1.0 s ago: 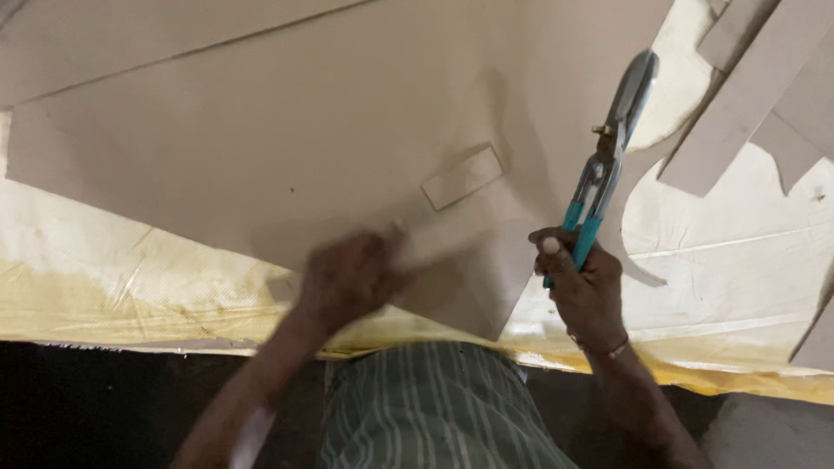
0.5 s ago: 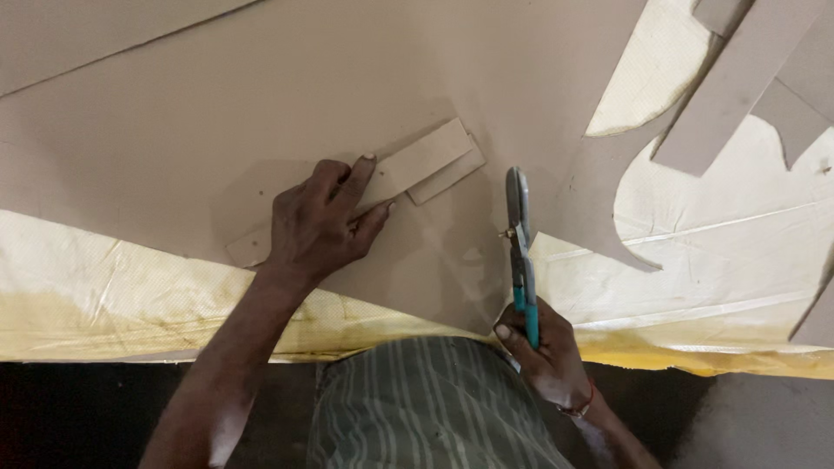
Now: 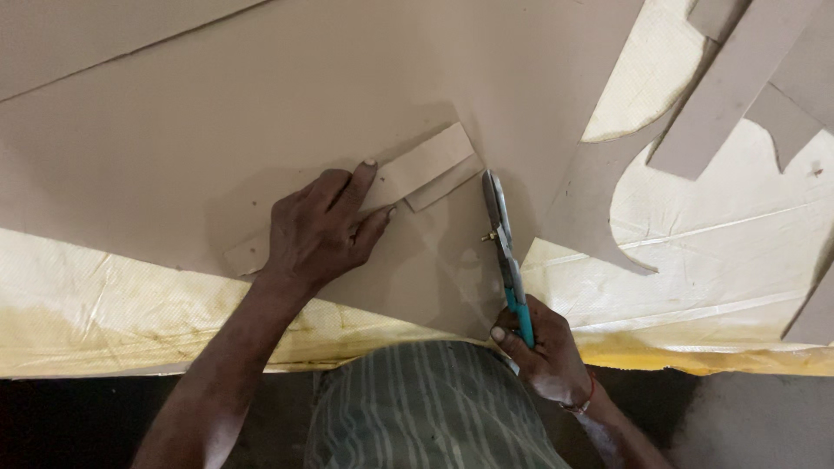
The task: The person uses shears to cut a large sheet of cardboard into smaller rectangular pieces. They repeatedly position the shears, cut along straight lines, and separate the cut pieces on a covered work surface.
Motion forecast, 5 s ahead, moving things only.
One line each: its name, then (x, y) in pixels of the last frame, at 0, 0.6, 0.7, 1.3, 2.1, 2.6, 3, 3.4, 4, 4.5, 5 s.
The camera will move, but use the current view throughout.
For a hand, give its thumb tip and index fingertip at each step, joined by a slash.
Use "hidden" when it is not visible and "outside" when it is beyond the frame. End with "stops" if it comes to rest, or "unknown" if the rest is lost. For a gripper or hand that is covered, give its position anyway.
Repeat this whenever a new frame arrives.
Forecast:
metal shears with teal handles: (507, 257) (478, 240) (477, 238) (475, 239) (461, 273) (457, 266) (458, 263) (452, 257) (538, 169) (526, 241) (518, 243)
narrow cardboard strip: (354, 199) (349, 204) (349, 204) (352, 202) (353, 193) (362, 211) (367, 218) (337, 258) (441, 281) (395, 183) (396, 186)
left hand: (385, 213)/(369, 166) (388, 210)/(369, 164) (389, 211)/(369, 164) (394, 203)/(370, 161) (392, 198)/(369, 166) (403, 218)/(376, 182) (407, 222)/(380, 185) (416, 236)/(391, 198) (430, 322)/(419, 271) (393, 220)/(373, 175) (396, 219)/(375, 176)
right hand: (497, 331)/(505, 333) (482, 319)/(497, 325) (481, 314)/(499, 322) (478, 313)/(499, 325) (488, 364)/(474, 342) (496, 362)/(474, 349) (494, 344)/(488, 338) (488, 340)/(482, 335) (494, 256)/(490, 257) (507, 313)/(510, 313) (503, 321)/(508, 324)

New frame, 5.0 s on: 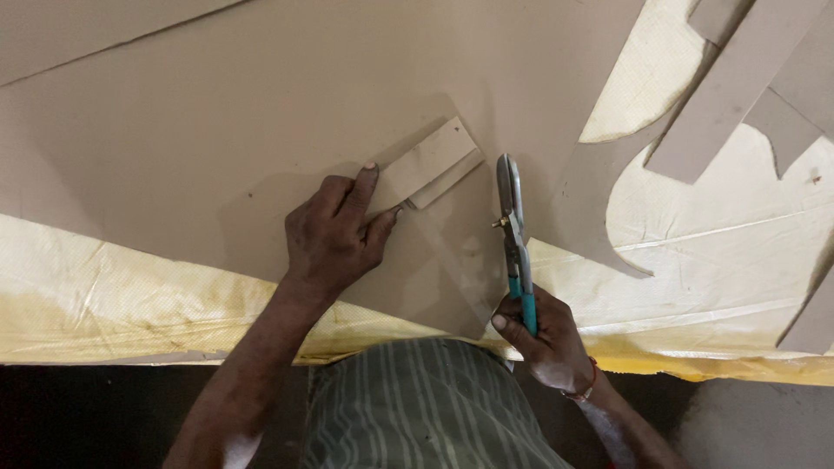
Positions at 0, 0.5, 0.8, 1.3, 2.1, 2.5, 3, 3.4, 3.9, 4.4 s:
metal shears with teal handles: (515, 241) (481, 240) (481, 241) (482, 249) (455, 263) (456, 262) (451, 251) (487, 280) (522, 270) (457, 242)
narrow cardboard strip: (395, 181) (395, 178) (396, 178) (397, 178) (396, 197) (400, 205) (379, 232) (225, 186) (230, 178) (230, 178)
small cardboard rectangle with dot: hidden hidden hidden hidden hidden hidden (446, 182) (446, 182) (434, 143) (346, 169)
left hand: (393, 214)/(373, 169) (392, 213)/(372, 166) (398, 206)/(372, 167) (396, 201)/(372, 164) (397, 216)/(375, 183) (403, 217)/(379, 190) (410, 233)/(387, 202) (347, 194)/(297, 146) (423, 166)/(407, 160) (331, 169)/(344, 153)
right hand: (498, 319)/(502, 322) (487, 312)/(512, 324) (488, 310)/(513, 324) (490, 326)/(504, 332) (494, 359)/(471, 336) (491, 342)/(483, 330) (485, 333)/(482, 328) (487, 346)/(478, 337) (493, 351)/(480, 335) (473, 338)/(441, 308)

